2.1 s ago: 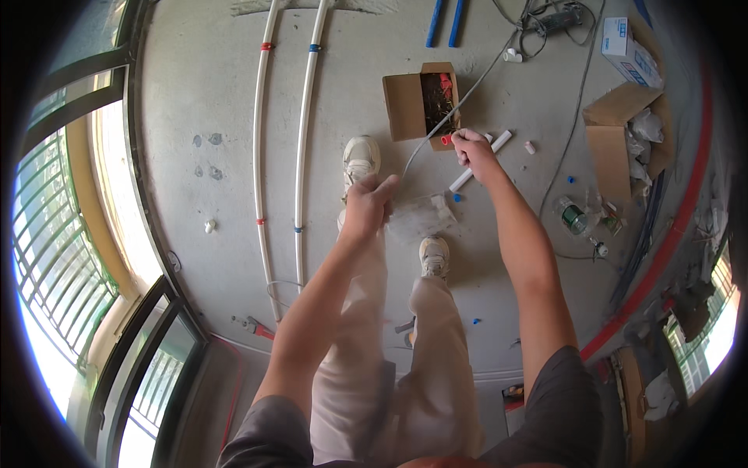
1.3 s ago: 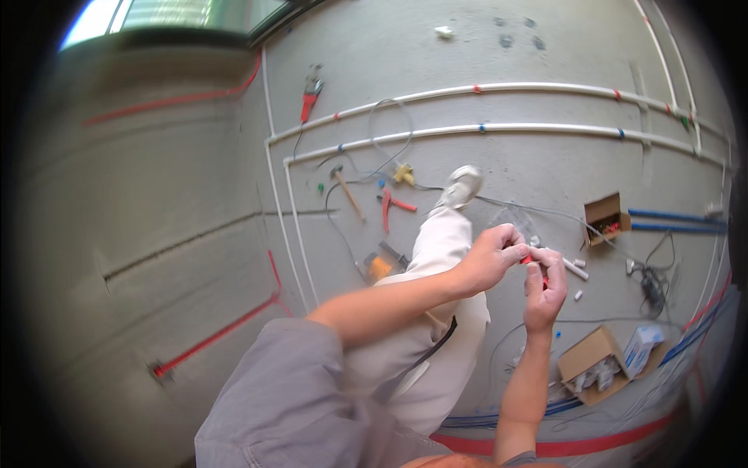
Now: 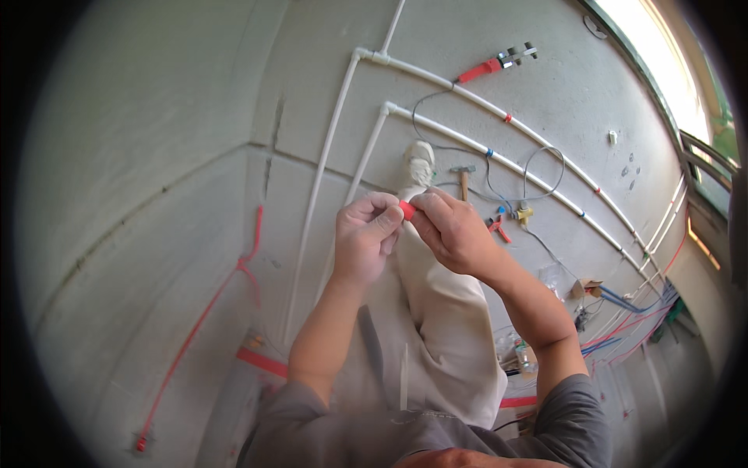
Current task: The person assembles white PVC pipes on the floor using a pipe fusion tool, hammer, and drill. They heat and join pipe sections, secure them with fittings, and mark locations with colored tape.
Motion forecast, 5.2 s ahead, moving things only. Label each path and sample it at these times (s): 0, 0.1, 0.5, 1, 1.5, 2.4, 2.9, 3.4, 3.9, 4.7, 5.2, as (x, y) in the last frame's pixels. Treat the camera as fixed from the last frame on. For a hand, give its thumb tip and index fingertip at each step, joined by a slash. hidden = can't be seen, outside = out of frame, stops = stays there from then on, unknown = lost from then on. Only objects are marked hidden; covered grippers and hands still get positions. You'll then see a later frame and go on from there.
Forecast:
red plastic pipe clip: (406, 211) (406, 173) (416, 52) (412, 78) (412, 83) (395, 68) (385, 56) (379, 60) (372, 64) (371, 56) (371, 54)
red plastic pipe clip: hidden hidden hidden hidden (393, 70) (389, 84) (389, 84) (391, 89) hidden hidden hidden
red plastic pipe clip: hidden hidden hidden hidden (381, 75) (388, 89) (388, 89) hidden hidden hidden hidden
left hand: (396, 206)/(398, 209) (396, 172)/(395, 179) (406, 74)/(396, 82) (407, 89)/(408, 87) (391, 66)/(393, 69) (388, 67)/(388, 70) (383, 57)/(382, 57) (370, 86)/(371, 81) (373, 69)/(373, 64) (369, 57)/(365, 60) (368, 59)/(366, 57)
right hand: (414, 221)/(417, 211) (413, 189)/(416, 176) (416, 78)/(413, 81) (417, 90)/(417, 93) (399, 95)/(405, 77) (398, 73)/(398, 63) (397, 76)/(396, 75) (394, 105)/(392, 99) (380, 64)/(377, 67) (377, 57)/(375, 57) (377, 57)/(378, 54)

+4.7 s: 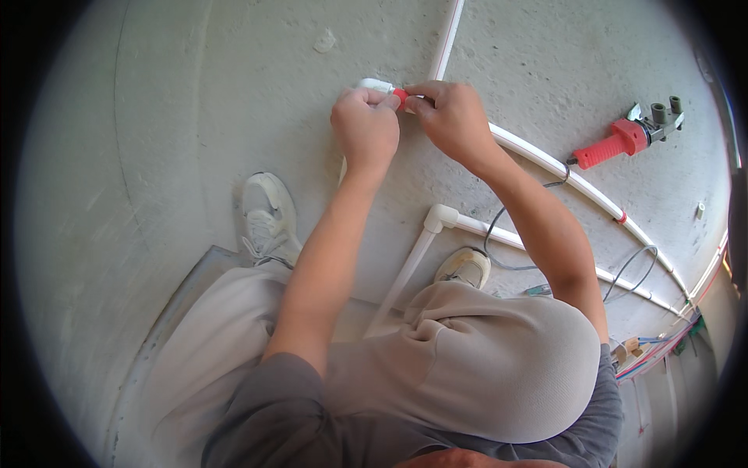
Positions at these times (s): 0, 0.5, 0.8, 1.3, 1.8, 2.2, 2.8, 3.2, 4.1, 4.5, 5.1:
red plastic pipe clip: hidden hidden hidden hidden (466, 175) (473, 150) (461, 157) (477, 173) (511, 224) (494, 165) (479, 125)
red plastic pipe clip: hidden hidden hidden hidden hidden (459, 166) (437, 160) (448, 179) (485, 244) hidden hidden
left hand: (393, 96)/(386, 103) (393, 102)/(386, 97) (382, 113)/(395, 93) (394, 101)/(396, 77) (462, 165)/(480, 142) (446, 167)/(449, 160) (459, 154)/(454, 145) (476, 174)/(473, 157) (510, 244)/(489, 230) (469, 168)/(457, 155) (466, 124)/(464, 119)
right hand: (414, 100)/(408, 95) (414, 98)/(413, 87) (412, 114)/(407, 93) (418, 124)/(412, 99) (464, 188)/(479, 164) (476, 189)/(482, 167) (458, 174)/(468, 162) (480, 182)/(484, 174) (514, 223)/(518, 223) (503, 167)/(505, 160) (482, 146)/(486, 136)

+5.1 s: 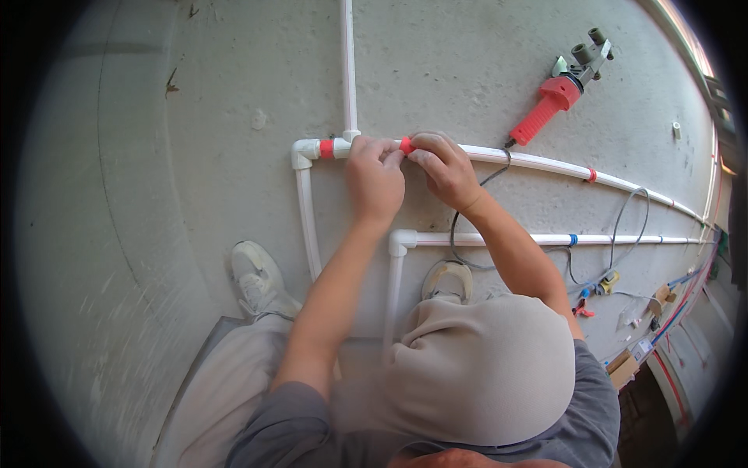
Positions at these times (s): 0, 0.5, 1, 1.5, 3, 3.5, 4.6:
red plastic pipe clip: hidden hidden hidden (375, 160) (402, 171) (400, 182) hidden
left hand: (397, 149)/(393, 146) (402, 151)/(394, 158) (401, 150)/(392, 158) (367, 149)/(373, 143) (398, 170)/(398, 174) (390, 192)/(394, 184) (405, 193)/(396, 200)
right hand: (417, 163)/(414, 154) (419, 156)/(415, 139) (413, 159)/(410, 138) (409, 156)/(406, 132) (410, 173)/(411, 166) (413, 186)/(417, 173) (408, 203)/(424, 196)

